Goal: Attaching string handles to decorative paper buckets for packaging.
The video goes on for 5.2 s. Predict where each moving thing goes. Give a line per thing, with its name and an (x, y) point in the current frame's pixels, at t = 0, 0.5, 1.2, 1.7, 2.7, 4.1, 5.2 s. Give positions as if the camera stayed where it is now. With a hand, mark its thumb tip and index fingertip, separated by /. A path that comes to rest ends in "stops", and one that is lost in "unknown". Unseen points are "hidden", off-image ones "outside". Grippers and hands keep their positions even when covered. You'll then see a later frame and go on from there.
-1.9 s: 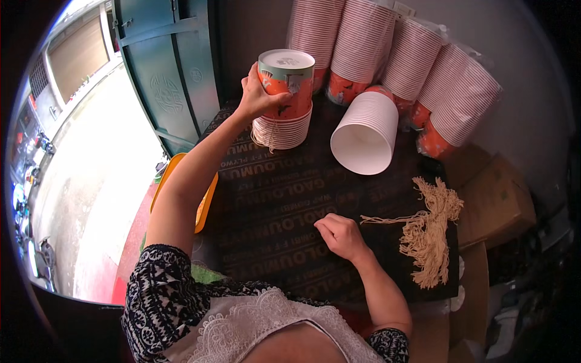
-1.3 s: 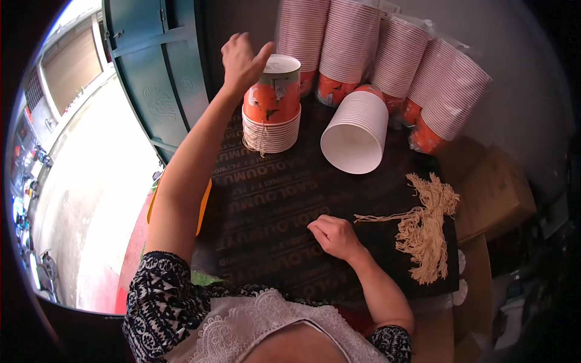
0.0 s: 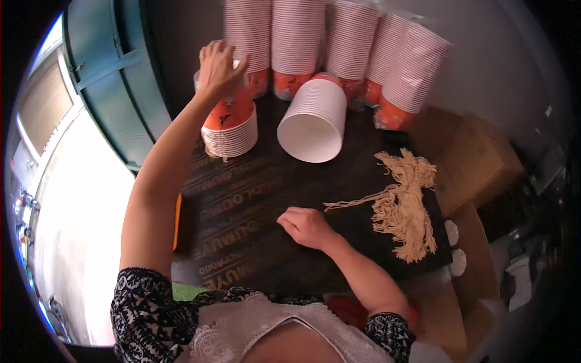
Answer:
orange decorated paper bucket: (310, 137) (310, 137) (308, 137) (308, 140) (272, 188) (253, 175) (254, 186)
left hand: (247, 56)/(232, 48) (278, 133)/(265, 130) (278, 141)/(275, 143) (276, 142)/(273, 146) (228, 162)/(230, 145) (253, 180)/(241, 151) (198, 216)/(188, 192)
right hand: (282, 222)/(283, 221) (325, 172)/(330, 167) (333, 144)/(341, 145) (337, 152)/(342, 153) (313, 169)/(313, 165) (281, 210)/(281, 201) (341, 205)/(341, 202)

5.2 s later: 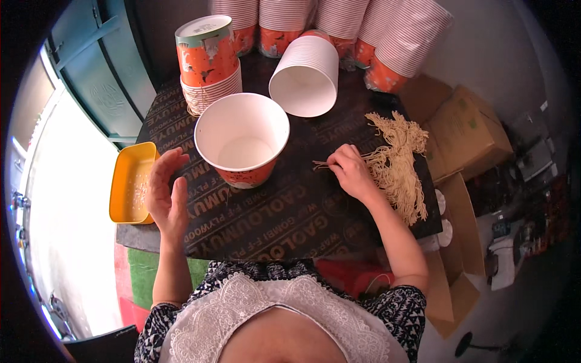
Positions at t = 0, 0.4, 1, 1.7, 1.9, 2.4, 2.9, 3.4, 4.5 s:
orange decorated paper bucket: (242, 142) (242, 142) (242, 142) (242, 142) (242, 142) (242, 142) (239, 144) (267, 179) (257, 176)
tan twine string: (334, 164) (331, 163) (318, 181) (319, 202) (324, 207) (325, 211) (337, 200) (324, 188) (297, 186)
left hand: (182, 177)/(172, 152) (183, 179)/(186, 167) (185, 178)/(189, 171) (254, 190)/(250, 218) (264, 204)/(256, 222) (247, 207)/(244, 208) (230, 167)/(233, 162) (215, 160)/(220, 158) (217, 185)/(214, 185)
right hand: (333, 166)/(333, 162) (332, 161)/(333, 158) (286, 193)/(290, 193) (282, 207)/(283, 209) (275, 219)/(279, 213) (278, 219)/(282, 221) (294, 202)/(295, 206) (325, 194)/(327, 198) (299, 190)/(308, 198)

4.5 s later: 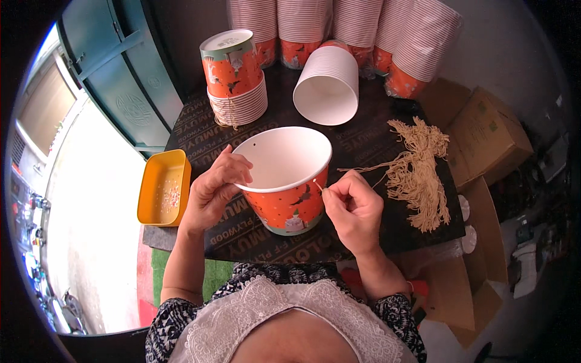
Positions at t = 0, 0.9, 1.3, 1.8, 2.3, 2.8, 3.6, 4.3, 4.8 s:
orange decorated paper bucket: (284, 180) (264, 147) (262, 139) (248, 136) (257, 131) (258, 131) (255, 138) (262, 132) (261, 132)
tan twine string: (322, 189) (308, 168) (293, 162) (355, 186) (356, 187) (353, 186) (345, 185) (288, 161) (288, 160)
left hand: (245, 188)/(243, 188) (247, 201)/(254, 195) (242, 185)/(241, 178) (270, 159)/(272, 149) (283, 152)/(280, 153) (282, 153)/(278, 154) (280, 154)/(282, 162) (285, 160)/(285, 163) (290, 158)/(287, 155)
right hand: (324, 192)/(332, 200) (314, 168)/(309, 180) (293, 161)/(299, 167) (283, 154)/(286, 160) (289, 155)/(287, 156) (288, 151)/(292, 155) (289, 160)/(297, 166) (293, 156)/(292, 159) (289, 153)/(289, 156)

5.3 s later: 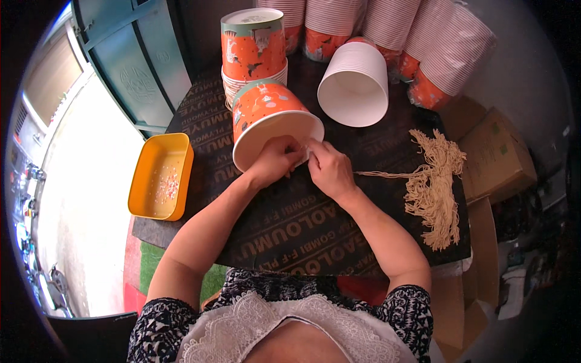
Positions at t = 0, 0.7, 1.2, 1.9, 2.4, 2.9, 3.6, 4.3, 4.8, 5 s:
tan twine string: (303, 158) hidden hidden (296, 158) (292, 171) (301, 190) (302, 189) (300, 187) stops
left hand: (303, 153)/(299, 157) (303, 152)/(299, 154) (302, 154)/(294, 156) (296, 160)/(293, 157) (297, 161)/(295, 156) (301, 159)/(300, 155) (292, 158)/(291, 151) (299, 159)/(300, 153) (290, 155)/(289, 152) (287, 154)/(283, 150)
right hand: (316, 154)/(310, 140) (308, 156)/(310, 153) (305, 159)/(307, 158) (300, 167)/(299, 164) (293, 173)/(304, 175) (310, 155)/(307, 145) (311, 152)/(305, 142) (307, 157)/(305, 150) (306, 163)/(309, 158) (307, 165)/(307, 160)

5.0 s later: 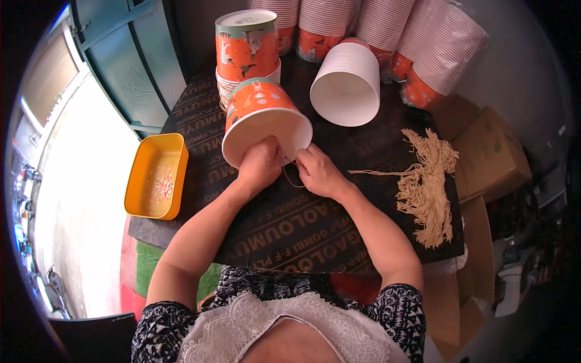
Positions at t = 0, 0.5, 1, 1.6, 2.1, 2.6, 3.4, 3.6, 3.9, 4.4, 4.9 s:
tan twine string: (290, 182) (294, 180) (291, 177) (290, 172) (309, 158) (339, 147) stops
left hand: (280, 154)/(276, 150) (289, 158)/(287, 160) (287, 152)/(286, 156) (286, 159)/(287, 156) (280, 150)/(283, 148) (287, 151)/(290, 150) (287, 155)/(290, 151) (288, 155)/(290, 150) (289, 159)/(293, 153) (289, 155)/(289, 152) (294, 149)/(292, 150)
right hand: (300, 165)/(300, 160) (300, 167)/(296, 159) (296, 166)/(293, 163) (297, 174)/(302, 166) (325, 137)/(326, 131) (301, 160)/(302, 149) (300, 160)/(305, 156) (300, 160)/(304, 157) (301, 158)/(305, 157) (302, 157)/(304, 155) (301, 157)/(305, 149)

